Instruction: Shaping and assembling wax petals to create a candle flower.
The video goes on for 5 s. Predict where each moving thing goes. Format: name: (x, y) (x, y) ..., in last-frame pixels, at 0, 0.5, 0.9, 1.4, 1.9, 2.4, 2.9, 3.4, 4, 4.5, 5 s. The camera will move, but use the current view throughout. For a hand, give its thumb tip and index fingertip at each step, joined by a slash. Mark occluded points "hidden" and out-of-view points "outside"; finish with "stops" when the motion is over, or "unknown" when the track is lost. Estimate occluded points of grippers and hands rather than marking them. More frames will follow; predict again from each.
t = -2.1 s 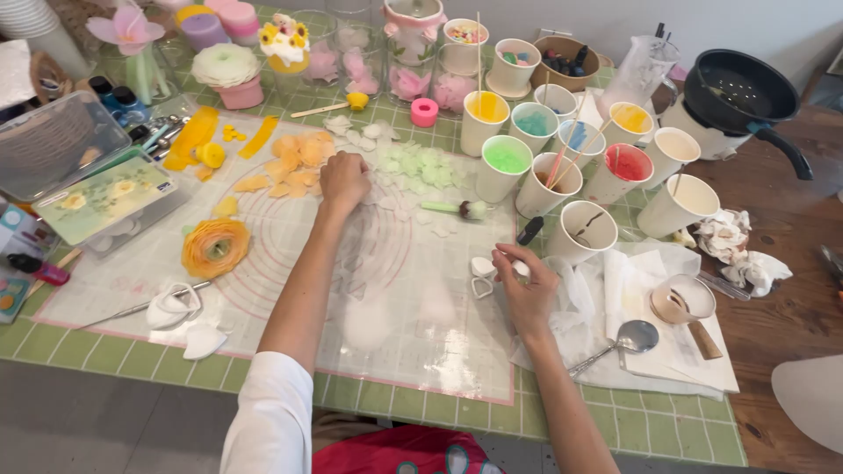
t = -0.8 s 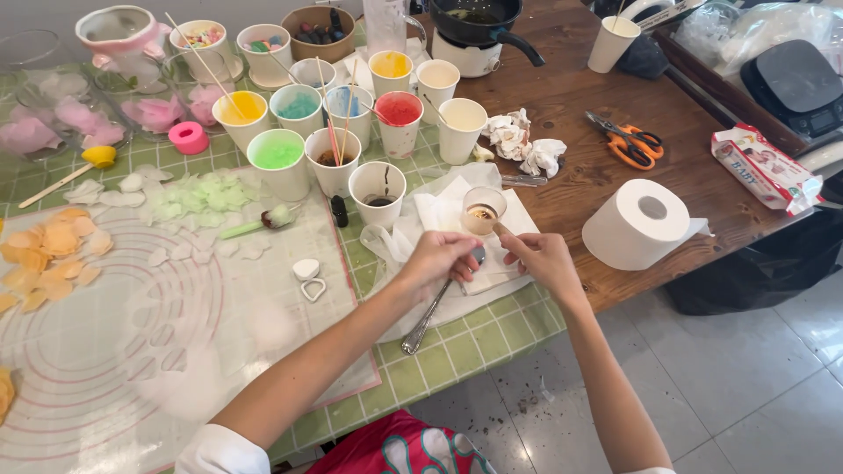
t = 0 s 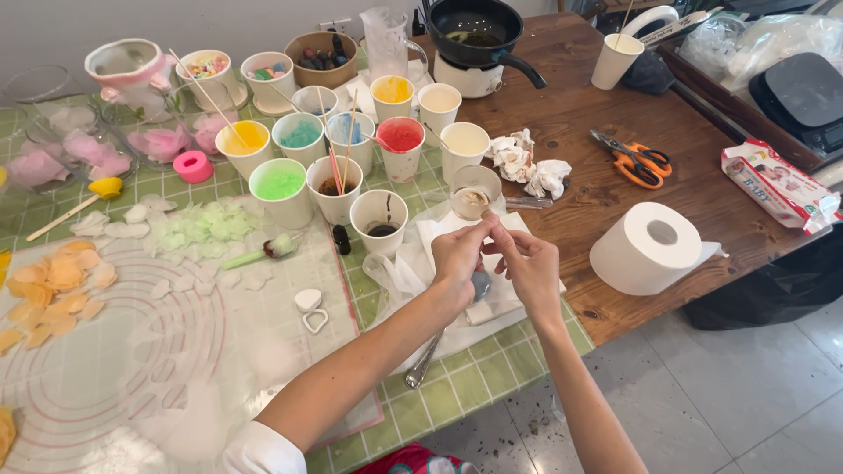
small glass cup with wooden handle: (476, 192) (456, 113) (386, 91) (381, 78) (376, 75) (367, 115) (397, 203) (407, 250) (411, 211) (391, 222) (365, 176)
black saucepan: (474, 30) (474, 30) (474, 30) (477, 46) (522, 52) (511, 156) (493, 230) (389, 344) stops
white petal mold half: hidden (559, 144) (536, 116) (514, 114) (586, 165) (617, 295) (602, 355) hidden hidden hidden hidden
left hand: (491, 218)/(496, 230) (461, 154)/(461, 171) (389, 124)/(399, 145) (389, 121)/(405, 139) (385, 116)/(400, 133) (380, 135)/(392, 152) (407, 177)/(418, 194) (432, 200)/(438, 222) (484, 160)/(490, 174) (475, 162)/(485, 172) (308, 229)/(321, 199)
right hand: (497, 229)/(488, 237) (570, 96)/(549, 115) (538, 76)/(526, 91) (498, 87)/(495, 93) (570, 126)/(561, 131) (595, 250)/(578, 250) (572, 312)/(555, 311) (606, 312)/(618, 305) (487, 193)/(497, 177) (490, 168)/(494, 165) (463, 155)/(467, 158)

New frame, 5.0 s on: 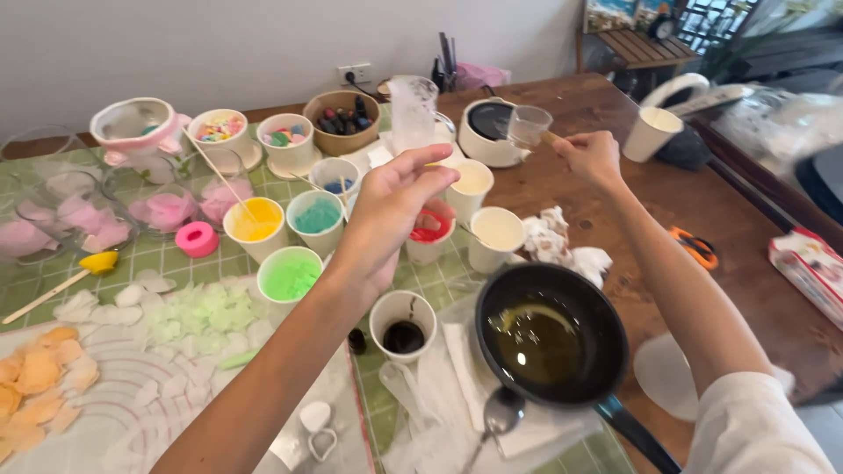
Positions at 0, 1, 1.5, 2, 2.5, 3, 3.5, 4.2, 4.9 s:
small glass cup with wooden handle: (528, 126) (443, 132) stops
small white petal cutter ring: (323, 444) (323, 444) (323, 444) (297, 313) (151, 383) (201, 364) (203, 364) (209, 352) (205, 353)
left hand: (449, 175)/(453, 153) (243, 237)/(266, 221) (228, 312)/(233, 302) (306, 322)/(294, 307) (181, 384)/(151, 378) (227, 369)/(201, 359) (229, 367)/(206, 356) (220, 355)/(212, 341) (225, 362)/(215, 336)
right hand: (557, 142)/(559, 146) (535, 121)/(539, 131) (324, 293)/(328, 284) (305, 293)/(305, 296) (275, 321)/(268, 315) (246, 354)/(226, 340) (234, 364)/(220, 348) (228, 360)/(228, 343) (237, 371)/(229, 326)

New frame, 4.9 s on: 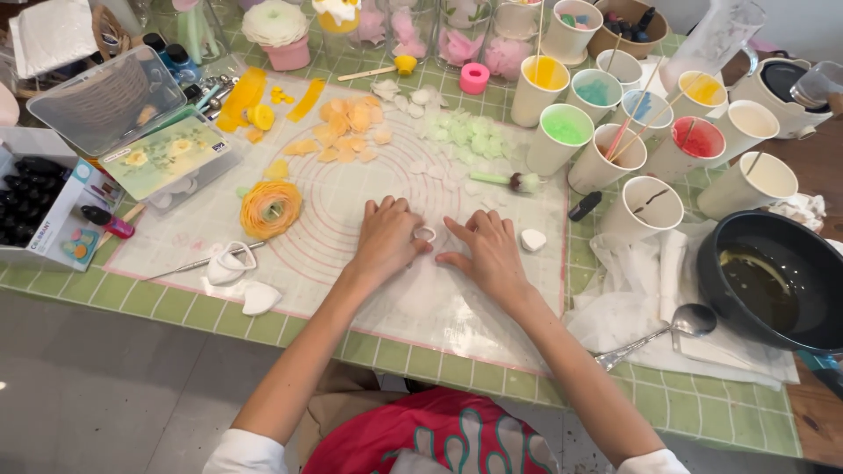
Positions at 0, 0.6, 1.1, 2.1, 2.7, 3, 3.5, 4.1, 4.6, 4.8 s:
small white petal cutter ring: (424, 234) (433, 245) (457, 241) (477, 249) (472, 232) (473, 225) (473, 227) (472, 228) (476, 239) (478, 243)
white petal mold half: hidden hidden hidden hidden (535, 271) (526, 263) (497, 252) (495, 248) stops
thin white wax petal: hidden hidden (457, 242) (484, 251) (516, 232) (506, 232) (495, 248) (495, 246) (499, 243) (500, 241)
left hand: (426, 250)/(424, 225) (430, 253)/(433, 233) (451, 242)/(455, 226) (477, 244)/(484, 236) (485, 235)/(493, 226) (503, 231)/(503, 231) (490, 238)/(489, 237) (502, 241)/(493, 237) (500, 239)/(492, 237) (505, 238)/(490, 227)
right hand: (438, 262)/(445, 220) (434, 270)/(443, 230) (461, 267)/(461, 227) (495, 255)/(491, 244) (527, 238)/(522, 227) (533, 235)/(517, 225) (517, 244)/(487, 241) (512, 248)/(490, 230) (512, 249)/(494, 229) (511, 246)/(499, 230)

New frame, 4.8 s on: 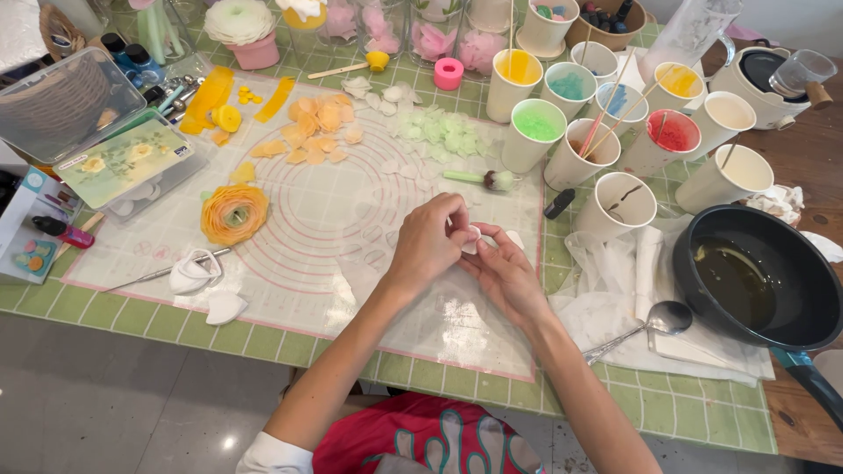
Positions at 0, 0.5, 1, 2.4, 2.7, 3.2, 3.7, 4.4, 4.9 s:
white petal mold half: (514, 238) (514, 238) (493, 224) (510, 234) (512, 229) (502, 222) (526, 217) (516, 221) (507, 254)
white petal mold half: (470, 242) (545, 210) (539, 216) (516, 238) (516, 233) (511, 226) (536, 216) (524, 219) (511, 258)
thin white wax petal: (470, 238) (545, 207) (540, 213) hidden hidden hidden (524, 217) (498, 229) (496, 230)
left hand: (474, 235)/(458, 224) (489, 222)/(487, 209) (490, 242)/(499, 214) (512, 234)/(517, 221) (505, 223)/(514, 218) (499, 209)/(496, 208) (504, 215)/(507, 207) (494, 216)/(493, 212) (495, 237)/(498, 226)
right hand: (481, 243)/(470, 227) (555, 214)/(544, 192) (562, 214)/(540, 202) (510, 238)/(507, 222) (511, 233)/(505, 218) (524, 224)/(509, 207) (546, 220)/(531, 204) (537, 219)/(521, 200) (510, 228)/(493, 232)

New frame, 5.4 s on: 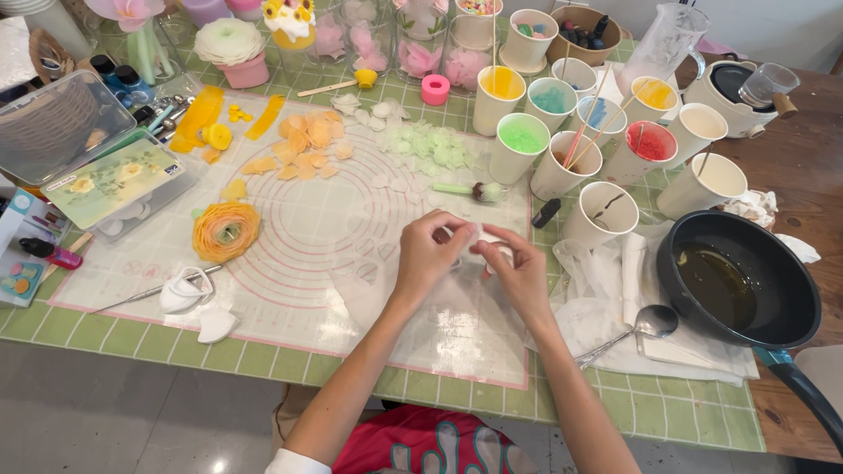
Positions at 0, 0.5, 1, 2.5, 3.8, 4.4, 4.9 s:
small white petal cutter ring: (456, 262) hidden hidden (387, 261) (393, 278) (397, 271) (397, 281)
left hand: (474, 229)/(471, 233) (473, 229)/(469, 231) (471, 230)/(469, 232) (401, 270)/(400, 243) (386, 291)/(390, 275) (390, 285)/(392, 268) (405, 293)/(399, 269)
right hand: (480, 248)/(476, 233) (482, 249)/(484, 239) (486, 242)/(489, 235) (477, 246)/(474, 235) (400, 288)/(403, 274) (403, 283)/(406, 269) (404, 308)/(406, 258)

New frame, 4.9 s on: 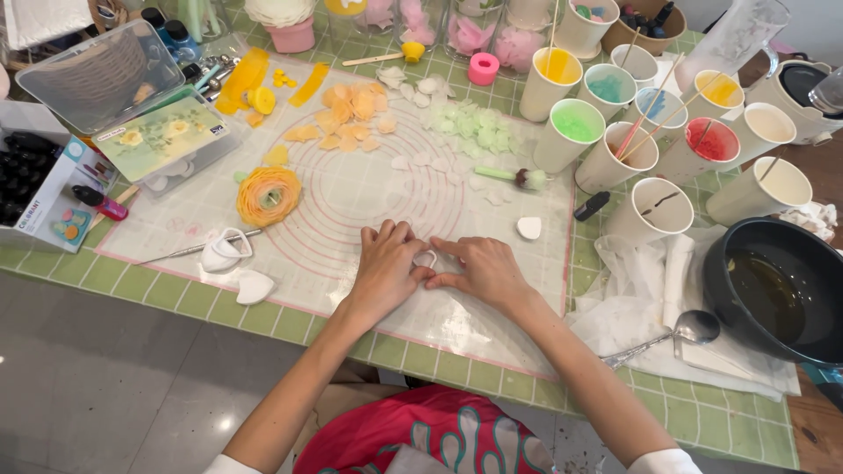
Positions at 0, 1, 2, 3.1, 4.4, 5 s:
small white petal cutter ring: (424, 261) (425, 264) (426, 264) (445, 244) (467, 240) (471, 252)
white petal mold half: hidden hidden hidden (485, 266) (536, 268) (519, 270)
left hand: (430, 274)/(426, 249) (425, 261)/(430, 250) (426, 272)/(434, 251) (438, 240)/(444, 230) (468, 242)/(474, 229) (473, 253)/(478, 244)
right hand: (428, 288)/(433, 239) (427, 290)/(434, 244) (430, 278)/(436, 273) (454, 264)/(450, 229) (500, 264)/(501, 235) (484, 262)/(483, 238)

